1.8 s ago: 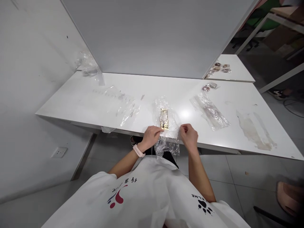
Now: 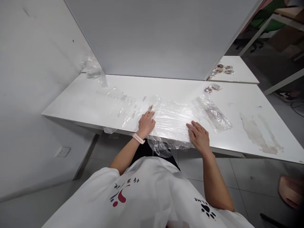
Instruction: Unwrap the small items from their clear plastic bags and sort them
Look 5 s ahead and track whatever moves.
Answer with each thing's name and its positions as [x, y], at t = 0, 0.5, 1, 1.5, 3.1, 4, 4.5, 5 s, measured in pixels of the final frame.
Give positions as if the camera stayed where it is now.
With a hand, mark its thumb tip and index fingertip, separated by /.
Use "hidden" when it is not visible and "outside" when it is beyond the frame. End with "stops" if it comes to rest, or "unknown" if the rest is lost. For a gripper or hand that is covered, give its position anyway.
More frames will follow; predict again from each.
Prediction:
gold rectangular keychain: [151, 110] [148, 115] [147, 115] [148, 110] [216, 81] stops
pink round trinket: [212, 113] [212, 113] [212, 113] [212, 113] [212, 113] [209, 112] [173, 120] [172, 120]
clear plastic wrap: [213, 114] [213, 114] [213, 114] [213, 114] [213, 114] [208, 112] [170, 122] [165, 119]
left hand: [151, 120]/[154, 113] [142, 117]/[144, 111] [132, 120]/[135, 112] [150, 119]/[149, 111] [218, 82]/[217, 80] [176, 118]/[177, 114] [164, 114]/[165, 110] [154, 115]/[156, 114]
right hand: [191, 130]/[187, 125] [193, 130]/[190, 126] [141, 123]/[146, 111] [152, 117]/[151, 112] [229, 78]/[227, 80] [206, 121]/[210, 115] [178, 116]/[170, 114] [165, 127]/[170, 118]

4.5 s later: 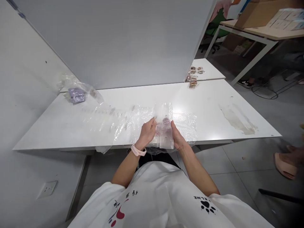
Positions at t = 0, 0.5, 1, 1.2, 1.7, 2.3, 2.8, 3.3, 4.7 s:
clear plastic wrap: [166, 127] [166, 127] [166, 127] [166, 127] [166, 127] [166, 127] [166, 127] [166, 127] [145, 127]
pink round trinket: [166, 124] [165, 124] [178, 125] [176, 124] [167, 124] [168, 122] [169, 122] hidden [178, 87]
clear plastic wrap: [164, 127] [158, 125] [165, 125] [163, 125] [162, 124] [161, 125] [161, 125] [161, 125] [143, 122]
left hand: [156, 120]/[156, 116] [147, 123]/[148, 121] [146, 123]/[148, 121] [145, 124]/[147, 121] [147, 123]/[143, 113] unknown
right hand: [170, 120]/[161, 119] [160, 133]/[162, 122] [187, 129]/[190, 122] [174, 134]/[175, 127] [181, 129]/[181, 120] [165, 130]/[162, 116] [169, 125]/[166, 118] unknown

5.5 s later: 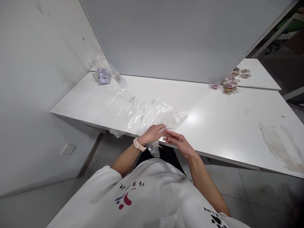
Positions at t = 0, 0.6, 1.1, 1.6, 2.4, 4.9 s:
clear plastic wrap: [161, 122] [127, 112] [126, 112] [131, 120] [133, 118] [88, 57]
clear plastic wrap: [162, 118] [127, 110] [126, 110] [130, 118] [133, 116] [88, 57]
empty clear plastic sheet: [127, 111] [125, 111] [125, 110] [130, 117] [132, 116] [88, 57]
right hand: [167, 137]/[164, 130] [155, 135]/[152, 134] [156, 135]/[154, 134] [144, 131]/[140, 119] [138, 126]/[142, 122] [87, 56]/[88, 60]

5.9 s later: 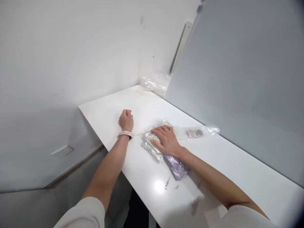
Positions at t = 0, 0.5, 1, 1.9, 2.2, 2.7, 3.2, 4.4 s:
clear plastic wrap: [197, 133] [217, 149] outside outside hidden hidden hidden hidden
brown round trinket: [195, 134] hidden hidden hidden hidden outside hidden hidden
green packet: [157, 141] [168, 146] [198, 161] [217, 166] stops
purple packet: [176, 165] [182, 172] [206, 185] [240, 202] stops
crumpled clear plastic bag: [153, 149] [159, 162] [187, 181] [206, 185] stops
left hand: [127, 113]/[131, 113] [161, 132]/[159, 127] [205, 176]/[192, 150] outside outside outside outside outside
right hand: [151, 140]/[149, 133] [196, 139]/[191, 136] outside/[264, 224] unknown

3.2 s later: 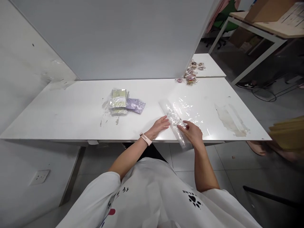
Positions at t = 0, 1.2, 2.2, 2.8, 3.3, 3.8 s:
clear plastic wrap: [178, 122] [184, 119] [187, 120] [179, 113] stops
brown round trinket: [174, 118] [172, 111] [165, 111] [165, 114] [166, 105] [205, 83]
left hand: [170, 122]/[168, 115] [172, 126]/[171, 119] [177, 138]/[173, 135] [160, 128]/[158, 119] unknown
right hand: [179, 124]/[182, 122] [176, 120]/[178, 122] [173, 128]/[169, 123] [160, 123]/[164, 106] [163, 108]/[162, 102] [201, 83]/[206, 79]

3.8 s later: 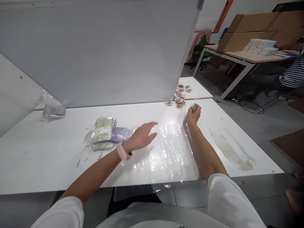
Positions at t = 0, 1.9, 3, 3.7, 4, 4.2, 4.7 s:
green packet: [104, 129] [104, 129] [104, 129] [105, 134] [113, 127] [129, 129] [137, 134]
purple packet: [122, 135] [122, 135] [122, 135] [125, 135] [131, 135] [147, 139] [155, 140]
crumpled clear plastic bag: [101, 144] [101, 144] [101, 144] [102, 146] [111, 140] [126, 141] [137, 149]
left hand: [156, 134]/[157, 124] [178, 122]/[177, 119] [63, 187]/[67, 173] [41, 162]/[33, 156] [67, 148]/[64, 143] [77, 139]/[74, 134] [127, 138]/[122, 128]
right hand: [191, 109]/[195, 104] [192, 97]/[186, 100] [111, 201]/[105, 183] [96, 134]/[96, 131] [97, 142]/[100, 140] [113, 143]/[114, 140] [146, 153]/[152, 139]

